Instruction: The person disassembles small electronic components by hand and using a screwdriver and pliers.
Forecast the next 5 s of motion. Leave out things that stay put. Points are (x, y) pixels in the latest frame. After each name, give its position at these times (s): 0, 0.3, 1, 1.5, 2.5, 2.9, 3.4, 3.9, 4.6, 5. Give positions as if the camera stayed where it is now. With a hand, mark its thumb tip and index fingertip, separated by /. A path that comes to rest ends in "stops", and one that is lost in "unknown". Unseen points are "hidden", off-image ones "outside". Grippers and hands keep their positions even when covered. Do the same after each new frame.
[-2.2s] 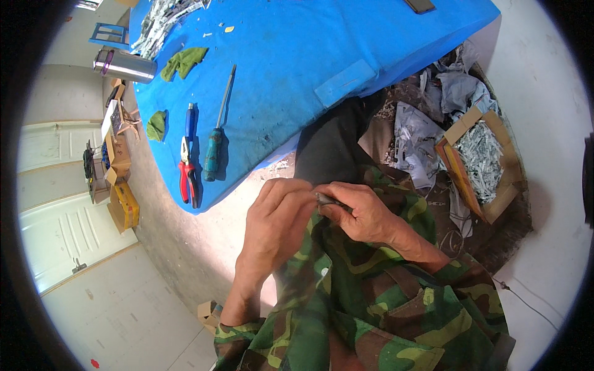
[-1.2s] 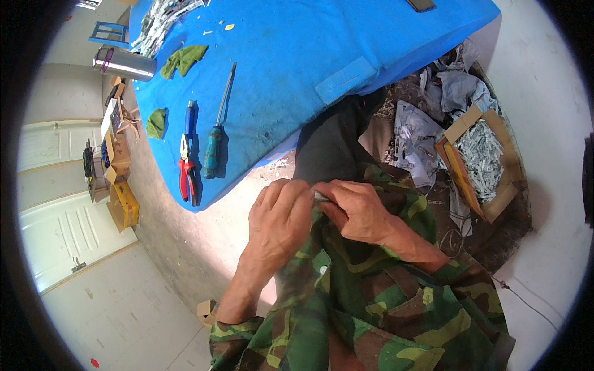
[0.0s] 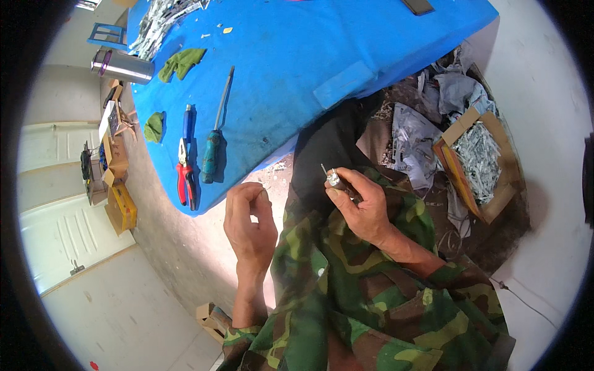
small grey metal electronic component with prongs: (337, 183) (332, 185) (328, 190) (325, 193) (323, 201) (324, 202) (324, 201) (324, 202) (328, 186) (323, 189)
left hand: (260, 193)/(261, 192) (258, 202)/(259, 198) (306, 198)/(308, 189) (309, 203)/(310, 194) (305, 205)/(306, 198) (305, 203)/(303, 199) (304, 205)/(307, 197) (305, 203)/(307, 199) (267, 201)/(265, 199) (304, 198)/(306, 189)
right hand: (332, 190)/(332, 172) (327, 195)/(328, 176) (323, 202)/(323, 181) (323, 201)/(320, 183) (321, 211)/(317, 191) (320, 209)/(318, 192) (321, 208)/(320, 190) (322, 209)/(318, 192) (325, 201)/(320, 184) (321, 204)/(316, 186)

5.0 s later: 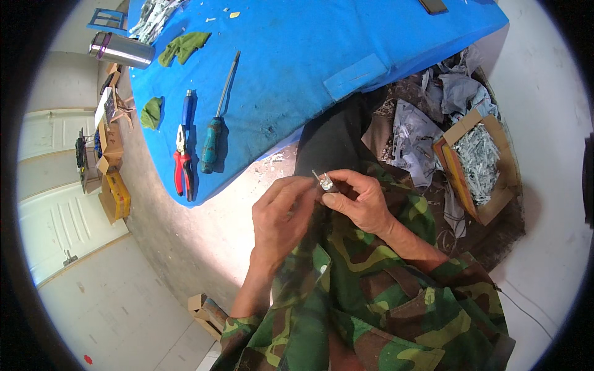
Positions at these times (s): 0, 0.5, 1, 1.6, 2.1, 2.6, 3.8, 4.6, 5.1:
small grey metal electronic component with prongs: (328, 184) (325, 189) (319, 188) (319, 184) (319, 184) (330, 182) (316, 195) stops
left hand: (308, 192)/(311, 183) (308, 193)/(309, 187) (305, 191)/(303, 189) (305, 191)/(303, 185) (303, 190)/(304, 183) (259, 196)/(256, 195) (293, 192)/(297, 191) (308, 194)/(312, 196) (303, 189)/(303, 194)
right hand: (326, 199)/(320, 180) (323, 203)/(317, 186) (324, 197)/(312, 194) (325, 192)/(312, 191) (323, 192)/(311, 194) (331, 191)/(317, 181) (315, 208)/(310, 188) (321, 203)/(317, 185) (320, 206)/(315, 185)

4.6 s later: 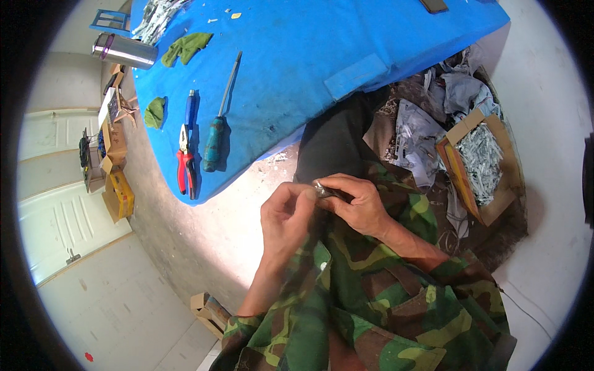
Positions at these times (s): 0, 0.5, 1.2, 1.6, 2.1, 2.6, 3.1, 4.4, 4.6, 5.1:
small grey metal electronic component with prongs: (324, 191) (321, 192) (324, 195) (325, 186) (350, 164) (348, 176) (338, 188) stops
left hand: (309, 192)/(313, 194) (305, 188)/(305, 192) (311, 191)/(309, 194) (309, 185)/(309, 184) (340, 193)/(331, 176) (326, 191)/(324, 176) (326, 200)/(322, 181) (321, 201)/(314, 191) (320, 203)/(312, 196) (319, 203)/(310, 198)
right hand: (322, 202)/(319, 183) (321, 204)/(317, 184) (323, 204)/(319, 185) (326, 199)/(323, 178) (353, 169)/(348, 152) (348, 188)/(344, 162) (346, 196)/(342, 177) (340, 197)/(345, 182) (340, 195)/(345, 181) (339, 200)/(346, 187)

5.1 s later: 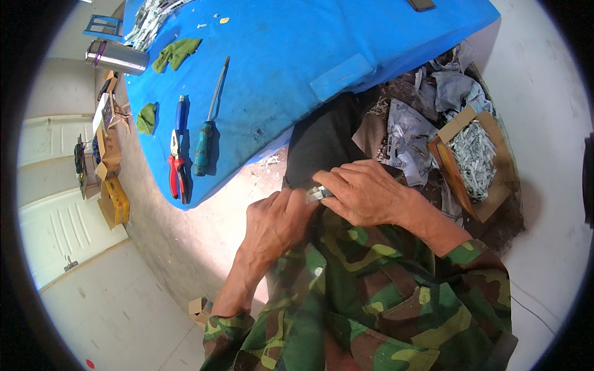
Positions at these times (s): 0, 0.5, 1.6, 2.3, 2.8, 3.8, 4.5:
small grey metal electronic component with prongs: (323, 192) (317, 185) (309, 173) (316, 171) (321, 175) (330, 177) (327, 169)
small white plastic insert piece: (312, 196) (307, 188) (299, 176) (272, 186) (277, 184) (263, 177) (216, 152)
left hand: (308, 204)/(299, 200) (305, 196)/(293, 200) (302, 182)/(293, 193) (277, 190)/(278, 196) (289, 187)/(287, 183) (275, 180)/(271, 176) (201, 145)/(218, 135)
right hand: (327, 201)/(333, 188) (320, 192)/(329, 183) (312, 181)/(319, 173) (317, 179)/(319, 164) (322, 179)/(323, 165) (334, 176)/(334, 166) (321, 175)/(332, 162)

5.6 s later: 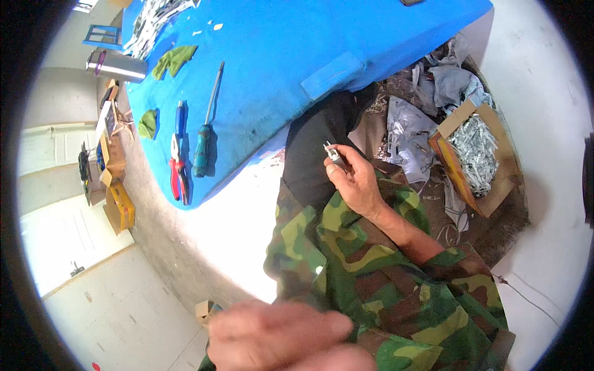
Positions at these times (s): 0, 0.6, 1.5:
small grey metal electronic component with prongs: (335, 157) (325, 162) (324, 161)

